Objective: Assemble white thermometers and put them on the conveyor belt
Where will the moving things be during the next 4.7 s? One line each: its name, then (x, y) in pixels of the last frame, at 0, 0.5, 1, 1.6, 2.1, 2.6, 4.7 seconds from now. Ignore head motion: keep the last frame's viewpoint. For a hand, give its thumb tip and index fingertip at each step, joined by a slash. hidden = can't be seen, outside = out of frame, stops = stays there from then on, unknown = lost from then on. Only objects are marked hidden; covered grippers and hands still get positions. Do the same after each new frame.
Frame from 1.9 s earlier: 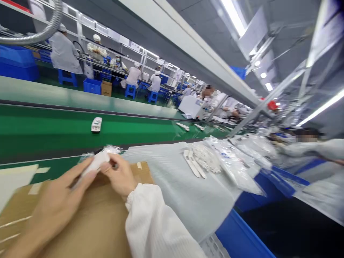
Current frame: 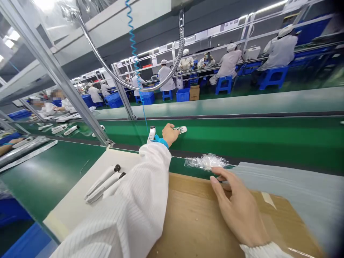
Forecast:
white thermometer: (180, 130) (191, 181) (175, 173) (179, 185) (191, 182) (184, 180) (167, 135)
white thermometer cover: hidden hidden hidden hidden outside (213, 170) hidden
left hand: (180, 130)/(175, 127) (195, 179)/(195, 169) (187, 173)/(190, 168) (189, 167)/(186, 163) (194, 167)/(201, 171) (200, 176)/(200, 168) (169, 136)/(166, 137)
right hand: (214, 178)/(212, 170) (214, 180)/(210, 174) (210, 181)/(209, 187) outside outside (206, 179)/(202, 172) (217, 175)/(216, 174)

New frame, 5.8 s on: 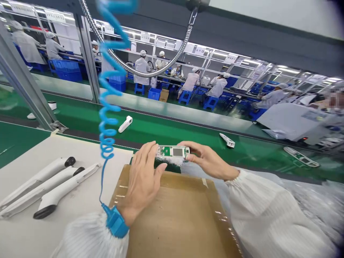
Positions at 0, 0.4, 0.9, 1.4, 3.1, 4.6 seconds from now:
white thermometer: (172, 152) (172, 173) (160, 164) (159, 157) (156, 150) (151, 152)
left hand: (163, 164)/(160, 147) (172, 180)/(169, 184) (163, 169)/(158, 179) (160, 164)/(159, 166) (147, 163)/(149, 162) (153, 156)/(150, 162)
right hand: (185, 155)/(177, 148) (185, 172)/(182, 175) (171, 156)/(168, 161) (165, 154)/(165, 158) unknown

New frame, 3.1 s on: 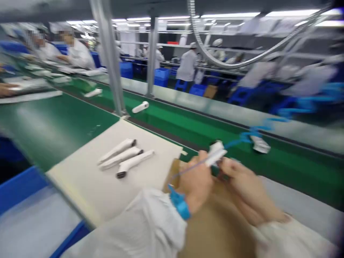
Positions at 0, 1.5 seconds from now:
left hand: (208, 166)/(210, 165) (221, 161)/(214, 166)

